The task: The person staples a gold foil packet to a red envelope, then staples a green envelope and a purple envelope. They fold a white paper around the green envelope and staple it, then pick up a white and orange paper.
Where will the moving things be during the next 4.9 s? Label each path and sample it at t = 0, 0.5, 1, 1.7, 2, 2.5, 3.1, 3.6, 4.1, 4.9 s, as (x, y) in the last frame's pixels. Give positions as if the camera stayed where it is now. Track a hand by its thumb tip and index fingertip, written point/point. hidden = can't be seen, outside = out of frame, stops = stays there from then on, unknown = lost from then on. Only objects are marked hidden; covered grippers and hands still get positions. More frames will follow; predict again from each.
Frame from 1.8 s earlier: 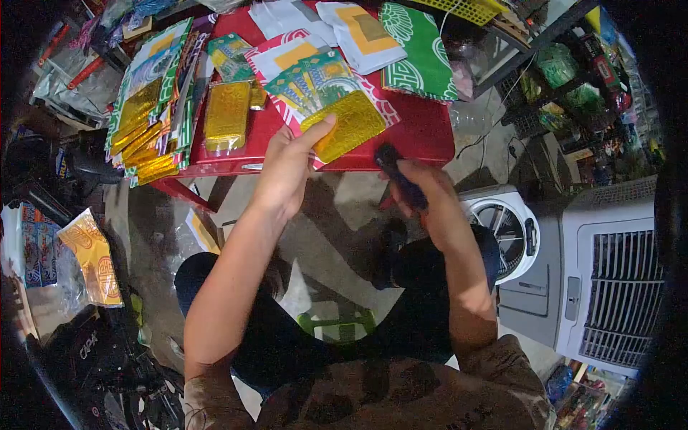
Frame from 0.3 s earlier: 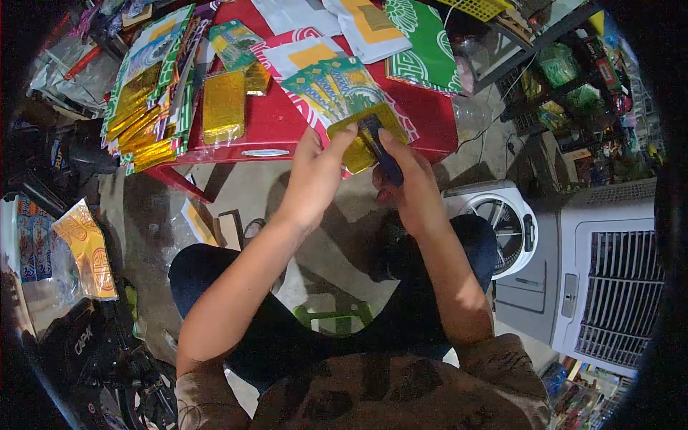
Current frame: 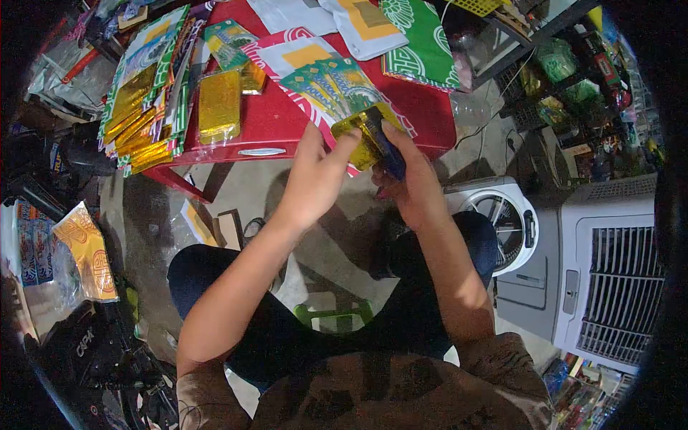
pink patterned paper bundle with gold foil packet: (333, 97) (334, 98) (335, 102) (332, 88) (308, 53) (401, 95) (377, 107) (358, 118) stops
blue stapler: (383, 144) (384, 143) (378, 155) (443, 143) (427, 126) (464, 90) (497, 57) (400, 56) (329, 71) (318, 80)
left hand: (358, 129)/(350, 115) (364, 136)/(358, 132) (365, 121)/(364, 121) (344, 122)/(346, 112) (326, 116)/(324, 103) (302, 125)/(328, 83) (316, 131)/(309, 98) (317, 145)/(307, 105) stops
right hand: (390, 127)/(377, 135) (389, 128)/(376, 136) (383, 135)/(373, 136) (459, 131)/(434, 130) (445, 106)/(408, 106) (467, 89)/(442, 73) (508, 49)/(485, 41) (395, 61)/(395, 44) (320, 87)/(335, 70) (313, 91)/(322, 73)

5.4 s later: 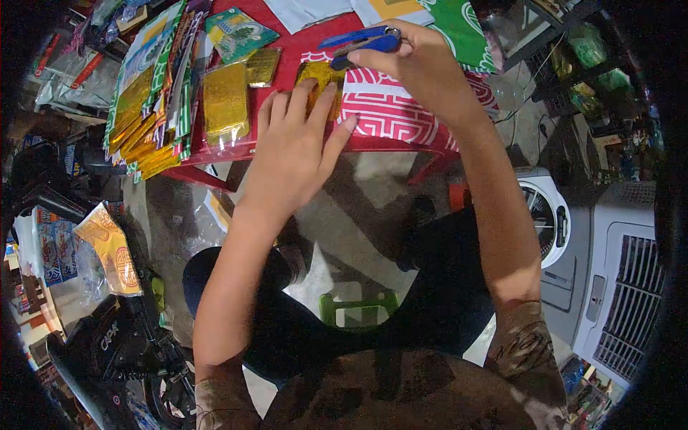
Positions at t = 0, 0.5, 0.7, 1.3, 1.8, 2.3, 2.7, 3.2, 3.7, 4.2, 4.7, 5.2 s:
pink patterned paper bundle with gold foil packet: (387, 107) (387, 107) (387, 107) (387, 107) (387, 107) (393, 118) (385, 157) (255, 138) (130, 74) (119, 81) (127, 76) (138, 67)
blue stapler: (362, 45) (346, 61) (344, 61) (330, 65) (412, 26) (456, 46) stops
left hand: (349, 127)/(330, 85) (336, 142)/(313, 92) (336, 142)/(313, 91) (337, 142)/(314, 94) (317, 153)/(320, 114) (304, 163)/(312, 132) (248, 216)/(245, 178) (75, 140)/(110, 110) (111, 128)/(120, 116) (77, 162)/(89, 140) (60, 170)/(77, 135) (77, 148)/(87, 120)
right hand: (355, 59)/(363, 53) (340, 76)/(350, 65) (339, 77)/(348, 66) (332, 83)/(337, 54) (412, 36)/(424, 22) (454, 44)/(465, 28) (521, 113)/(479, 127) (539, 105)/(442, 31) (149, 136)/(156, 99) (127, 119)/(115, 104) (133, 115)/(127, 101) (205, 73)/(207, 47)

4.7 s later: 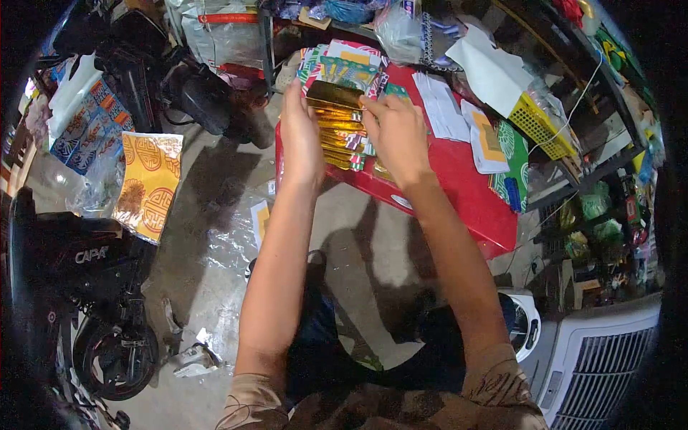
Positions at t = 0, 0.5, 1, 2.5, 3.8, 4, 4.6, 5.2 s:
blue stapler: (512, 192) (512, 192) (516, 189) (487, 168) (472, 164) (479, 162) (461, 199) (462, 175)
green patterned paper envelope: (512, 161) (512, 161) (512, 161) (513, 167) (430, 223) (429, 220) (449, 237) (441, 243)
left hand: (294, 80)/(308, 74) (368, 100)/(368, 89) (470, 179)/(471, 174) (497, 178)/(486, 177) (418, 239)/(418, 231) (421, 229)/(419, 228) (440, 222)/(437, 225) (435, 224)/(433, 230)
right hand: (367, 115)/(365, 101) (443, 145)/(445, 131) (513, 196)/(526, 192) (528, 188)/(536, 185) (473, 175)/(485, 167) (477, 170)/(490, 165) (459, 209)/(468, 193) (463, 184)/(469, 172)

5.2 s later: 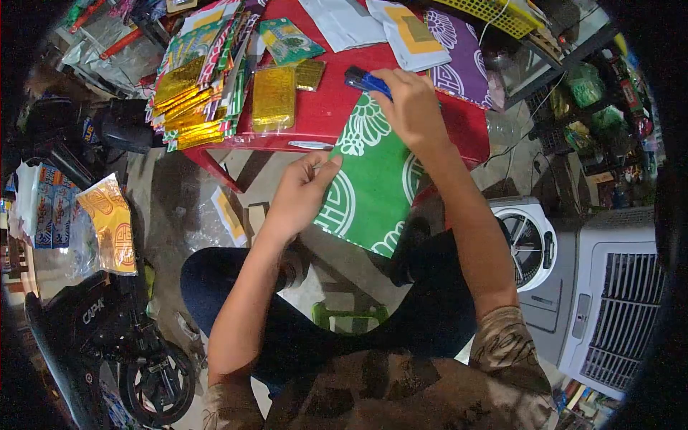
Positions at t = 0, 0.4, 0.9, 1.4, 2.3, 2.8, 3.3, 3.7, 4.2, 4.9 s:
blue stapler: (368, 83) (377, 66) (387, 122) (394, 79) hidden hidden (428, 88) (415, 76) (419, 72) (391, 107)
green patterned paper envelope: (374, 177) (370, 171) (350, 148) (353, 148) (335, 188) (365, 92) (358, 115) (341, 116) (345, 120) (352, 143)
left hand: (340, 160)/(347, 167) (334, 161)/(342, 167) (314, 145)/(307, 122) (316, 152)/(309, 128) (308, 198)/(318, 177) (317, 152)/(272, 124) (346, 165)/(346, 170) (344, 169)/(345, 168) (355, 180)/(353, 178) (362, 205)/(360, 203)
right hand: (376, 94)/(378, 76) (383, 74)/(387, 60) (395, 133)/(395, 110) (401, 89)/(404, 73) (373, 153)/(359, 100) (402, 90)/(391, 87) (425, 134)/(439, 139) (420, 77)/(426, 70) (413, 83)/(424, 71) (397, 118)/(399, 103)

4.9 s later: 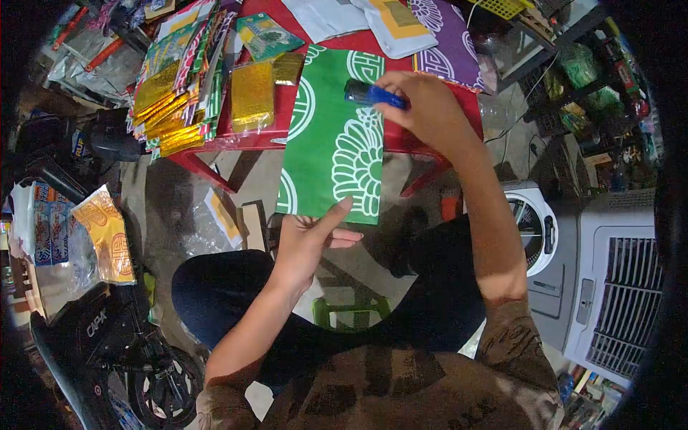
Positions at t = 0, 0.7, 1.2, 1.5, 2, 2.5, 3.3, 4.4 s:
blue stapler: (375, 96) (385, 52) (319, 124) (326, 93) (345, 51) (370, 34) (452, 54) (452, 54)
green patterned paper envelope: (334, 137) (330, 134) (340, 144) (337, 143) (337, 143) (332, 151) (340, 134) (360, 123)
left hand: (348, 201)/(347, 199) (338, 205)/(340, 212) (287, 167)/(316, 179) (288, 169)/(317, 187) (283, 172)/(315, 190) (268, 181)/(302, 194) (283, 175)/(317, 188) (324, 171)/(321, 209)
right hand: (382, 107)/(383, 91) (388, 59)/(394, 46) (327, 134)/(323, 111) (332, 104)/(332, 84) (349, 57)/(354, 44) (367, 42)/(376, 27) (408, 109)/(419, 89) (387, 75)/(395, 51)

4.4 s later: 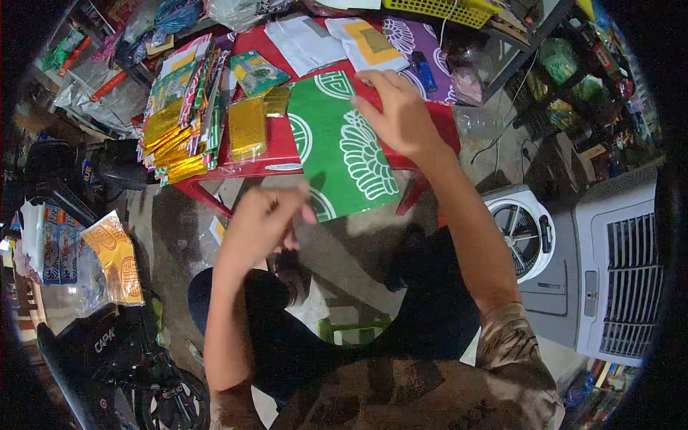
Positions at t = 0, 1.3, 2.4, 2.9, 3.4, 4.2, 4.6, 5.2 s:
white paper sheet with silver square: (305, 44) (305, 44) (297, 39) (308, 30) (353, 31) (344, 124) (355, 121) (367, 156)
left hand: (307, 188)/(309, 223) (294, 81)/(307, 80) (303, 81)/(316, 81) (308, 81)/(320, 84) (294, 59)/(330, 74) (326, 97)/(334, 105) (332, 101)/(336, 94) (338, 113)/(343, 114)
right hand: (358, 100)/(364, 78) (336, 48)/(333, 32) (325, 28)/(331, 25) (312, 3)/outside outside/(420, 1) (371, 172)/(371, 147) (394, 106)/(398, 93) (365, 124)/(365, 122)

